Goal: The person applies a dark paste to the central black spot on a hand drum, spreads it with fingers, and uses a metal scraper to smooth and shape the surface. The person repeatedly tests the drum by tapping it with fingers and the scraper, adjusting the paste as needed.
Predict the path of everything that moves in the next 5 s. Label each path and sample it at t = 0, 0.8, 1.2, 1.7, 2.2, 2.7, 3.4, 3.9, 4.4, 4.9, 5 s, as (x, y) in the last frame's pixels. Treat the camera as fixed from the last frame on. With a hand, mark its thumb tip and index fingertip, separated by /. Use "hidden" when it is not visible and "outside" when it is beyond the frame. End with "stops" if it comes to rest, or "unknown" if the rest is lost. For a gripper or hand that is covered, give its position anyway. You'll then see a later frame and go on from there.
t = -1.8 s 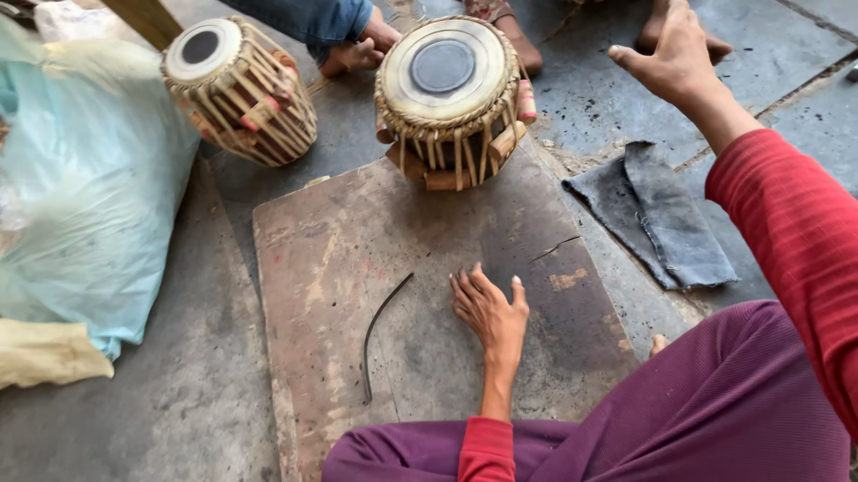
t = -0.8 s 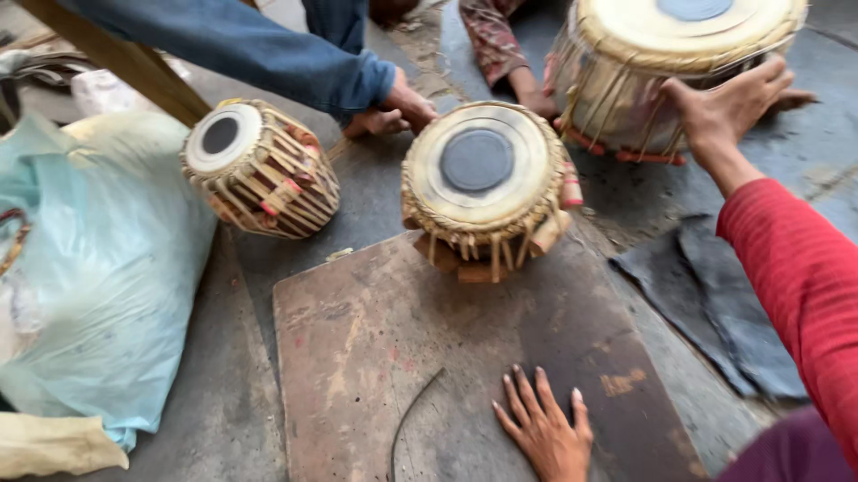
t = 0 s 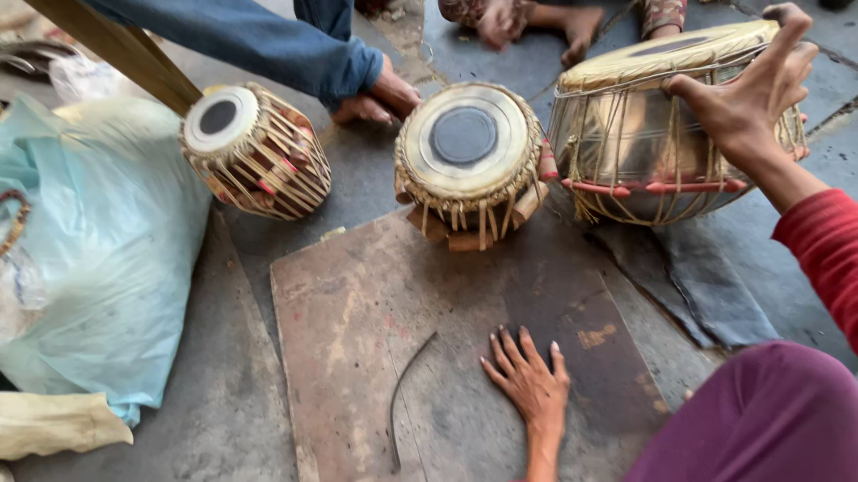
large metal hand drum with cream head and black spot: (677, 123) (619, 383) (606, 461) (597, 464) (584, 458) (577, 460) (568, 458) (575, 468) (576, 472) (583, 477) (585, 480)
dark grey cloth: (690, 281) (690, 281) (690, 281) (690, 281) (685, 280) (658, 269) (712, 283) stops
left hand: (553, 347)/(521, 330) (456, 377)/(464, 373) outside outside outside outside outside (441, 471)/(392, 416) (436, 475)/(389, 420) stops
right hand: (687, 89)/(795, 24) outside outside/(847, 469) (745, 372)/(768, 308) (698, 305)/(708, 264) (690, 294)/(699, 267) (737, 274)/(711, 237) (705, 277)/(683, 238) (713, 270)/(697, 244) (712, 284)/(693, 255) (713, 272)/(707, 254)

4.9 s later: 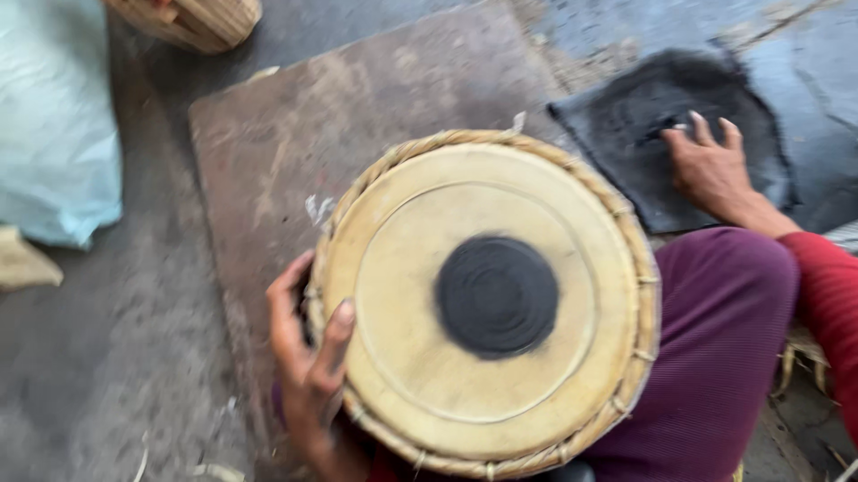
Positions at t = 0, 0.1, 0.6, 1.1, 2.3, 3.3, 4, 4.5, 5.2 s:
large metal hand drum with cream head and black spot: (483, 303) (485, 305) (464, 309) (451, 308) (442, 310) (439, 312) (444, 309) stops
left hand: (345, 307)/(308, 257) (344, 309)/(307, 259) (331, 321)/(292, 269) (320, 323)/(284, 278) (307, 320)/(273, 284) (292, 329)/(261, 293) stops
right hand: (676, 158)/(664, 126) (680, 146)/(679, 126) (680, 161)/(679, 140) (697, 146)/(695, 115) (689, 160)/(681, 140) (702, 152)/(693, 143) (687, 172)/(678, 157) (698, 152)/(697, 125) (697, 151)/(688, 126)

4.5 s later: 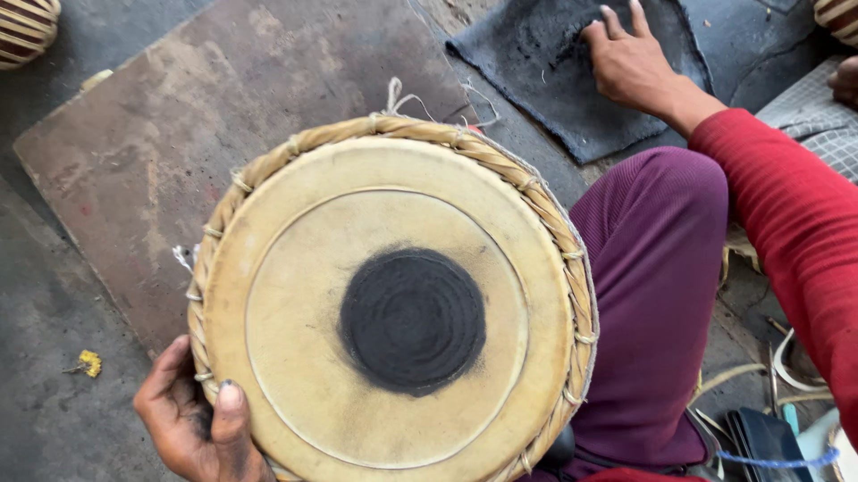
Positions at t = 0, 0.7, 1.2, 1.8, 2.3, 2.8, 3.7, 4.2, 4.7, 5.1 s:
large metal hand drum with cream head and black spot: (393, 305) (393, 303) (389, 302) (393, 302) (392, 296) (388, 298) (431, 260) (436, 277) (428, 282) (424, 284)
left hand: (224, 385)/(180, 352) (227, 387)/(184, 355) (221, 384)/(177, 347) (227, 384)/(186, 345) (227, 374)/(184, 335) (224, 382)/(187, 343) (270, 335)/(229, 314) (299, 260)/(243, 211) (293, 264)/(240, 219) (286, 265)/(235, 225)
right hand: (610, 55)/(604, 25) (609, 54)/(596, 29) (601, 72)/(592, 58) (602, 61)/(596, 41) (602, 46)/(604, 17) (600, 69)/(589, 45) (541, 265)/(546, 237) (484, 304)/(465, 285) (535, 279)/(502, 268) (539, 304)/(517, 303)

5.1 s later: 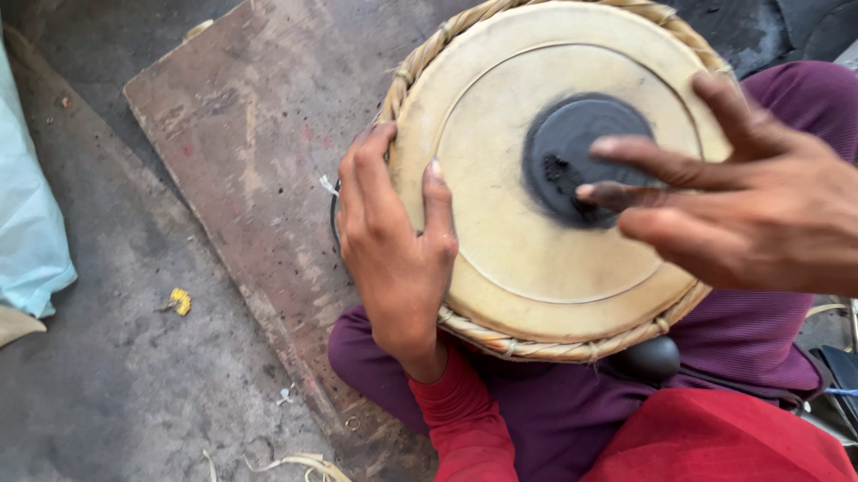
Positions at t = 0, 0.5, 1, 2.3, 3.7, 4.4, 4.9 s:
large metal hand drum with cream head and black spot: (563, 177) (554, 183) (552, 191) (522, 213) (562, 193) stops
left hand: (428, 165)/(385, 125) (423, 171)/(383, 129) (417, 171)/(376, 130) (393, 200)/(353, 161) (414, 199)/(374, 155) (420, 188)/(379, 142) (417, 184)/(379, 140)
right hand: (653, 211)/(633, 209) (656, 215)/(627, 199) (640, 197)/(620, 160) (684, 17)/outside (761, 61)/outside (654, 235)/(630, 214) (651, 205)/(625, 185)

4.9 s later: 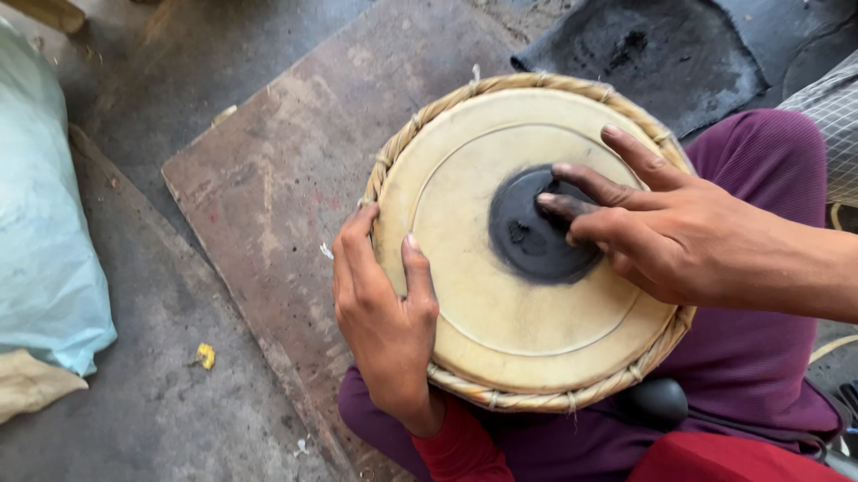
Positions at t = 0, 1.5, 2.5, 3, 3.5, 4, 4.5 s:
left hand: (405, 242)/(369, 207) (423, 247)/(392, 212) (417, 259)/(401, 231) (417, 263)/(403, 232) (414, 261)/(399, 232) stops
right hand: (624, 249)/(597, 232) (627, 261)/(580, 241) (637, 229)/(595, 199) (619, 262)/(561, 235) (624, 284)/(578, 268) (653, 257)/(605, 226) (651, 231)/(613, 196)

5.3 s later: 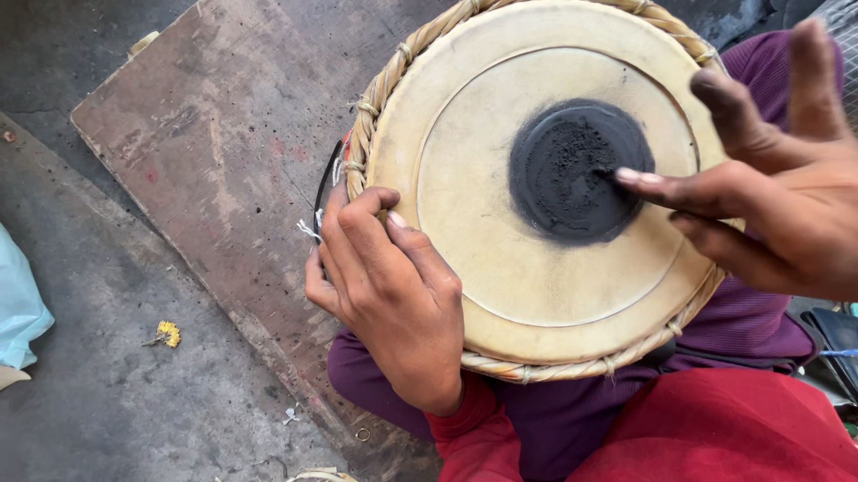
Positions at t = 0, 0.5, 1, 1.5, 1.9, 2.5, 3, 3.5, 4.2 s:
large metal hand drum with cream head and black spot: (544, 182) (546, 184) (547, 181) (549, 181) (549, 183) (549, 184) (544, 181) (539, 176) (563, 165)
left hand: (397, 223)/(384, 193) (398, 222)/(384, 194) (399, 222)/(382, 192) (400, 222)/(384, 196) (398, 224)/(381, 199) (394, 231)/(376, 204) (391, 229)/(376, 202) (374, 250)/(360, 228) (418, 139)/(378, 73)
right hand: (678, 201)/(646, 165) (633, 192)/(591, 154) (615, 217)/(568, 178) (637, 217)/(585, 200) (654, 216)/(648, 186) (630, 170)/(599, 135) (599, 224)/(560, 200) (661, 182)/(692, 141) (599, 211)/(551, 185)

